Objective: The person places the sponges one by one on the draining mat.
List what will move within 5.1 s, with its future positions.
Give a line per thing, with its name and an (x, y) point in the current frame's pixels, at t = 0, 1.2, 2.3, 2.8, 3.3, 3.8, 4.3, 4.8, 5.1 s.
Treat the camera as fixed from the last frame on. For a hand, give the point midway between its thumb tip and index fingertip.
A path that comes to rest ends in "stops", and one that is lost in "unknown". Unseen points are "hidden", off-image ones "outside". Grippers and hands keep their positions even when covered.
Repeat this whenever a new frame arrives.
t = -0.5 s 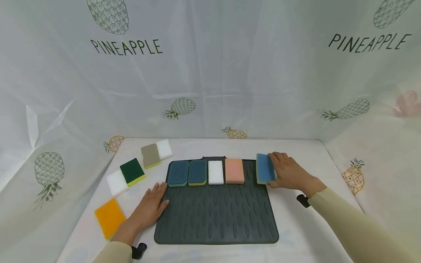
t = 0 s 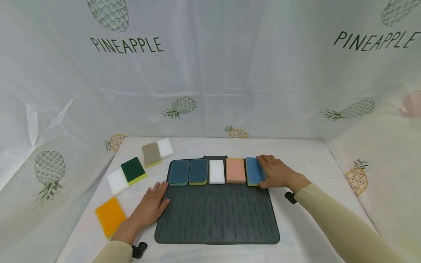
right hand: (260, 172) (267, 173) (269, 197) (268, 197) (269, 198) (268, 201) unknown

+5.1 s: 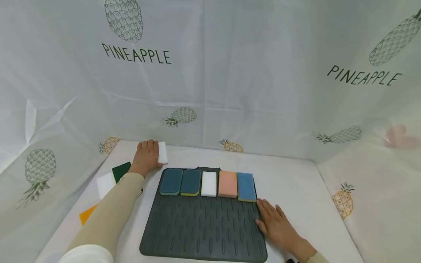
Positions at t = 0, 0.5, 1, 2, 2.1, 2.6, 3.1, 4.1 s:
white sponge: (161, 153) (160, 157) (158, 183) (162, 217) stops
left hand: (157, 155) (156, 159) (154, 185) (161, 220) (161, 221) (162, 221) (164, 217) (141, 158)

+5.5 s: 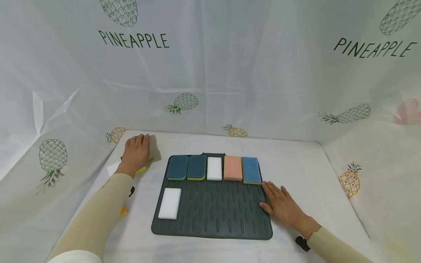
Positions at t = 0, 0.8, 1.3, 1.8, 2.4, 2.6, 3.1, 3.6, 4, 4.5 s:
gray-beige sponge: (153, 148) (152, 148) (152, 146) (154, 146) (169, 160) (173, 166) (182, 181) (191, 197) (194, 202) (193, 203)
left hand: (148, 147) (146, 149) (146, 148) (148, 149) (164, 164) (168, 169) (179, 183) (189, 198) (194, 204) (192, 205)

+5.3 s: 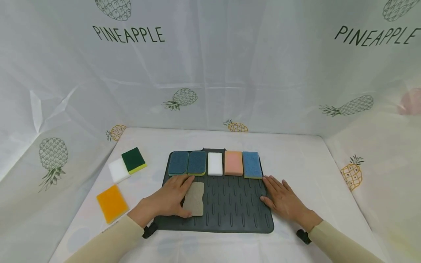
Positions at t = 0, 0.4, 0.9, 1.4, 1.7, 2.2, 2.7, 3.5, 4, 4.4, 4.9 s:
green and yellow sponge: (134, 160) (134, 160) (134, 160) (137, 159) (137, 159) (137, 158) (139, 156) (157, 155) (175, 159) (195, 165) (212, 178)
left hand: (192, 196) (167, 168) (132, 157) (131, 157) (130, 160) (131, 162) (132, 162) (153, 158) (171, 163) (193, 168) (212, 180)

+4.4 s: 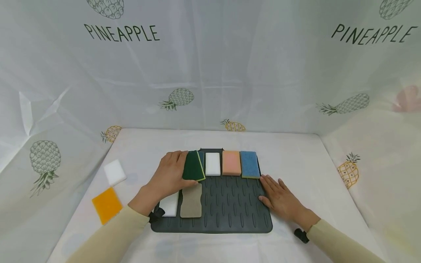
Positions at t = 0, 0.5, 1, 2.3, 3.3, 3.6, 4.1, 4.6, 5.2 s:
green and yellow sponge: (193, 166) (210, 179) (221, 198) (213, 198) stops
left hand: (191, 169) (210, 181) (222, 200) (214, 201) (196, 190) (154, 186) (105, 198) (104, 200) (104, 209)

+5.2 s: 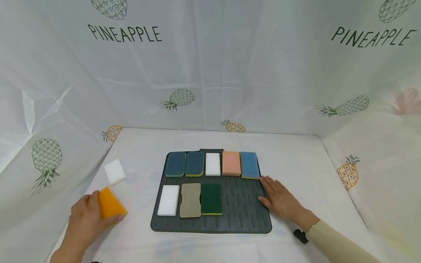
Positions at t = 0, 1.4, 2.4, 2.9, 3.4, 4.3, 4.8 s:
orange sponge: (111, 205) (192, 173) (235, 199) stops
left hand: (105, 208) (192, 175) (236, 201) (236, 202) (237, 202) (228, 187) (164, 163)

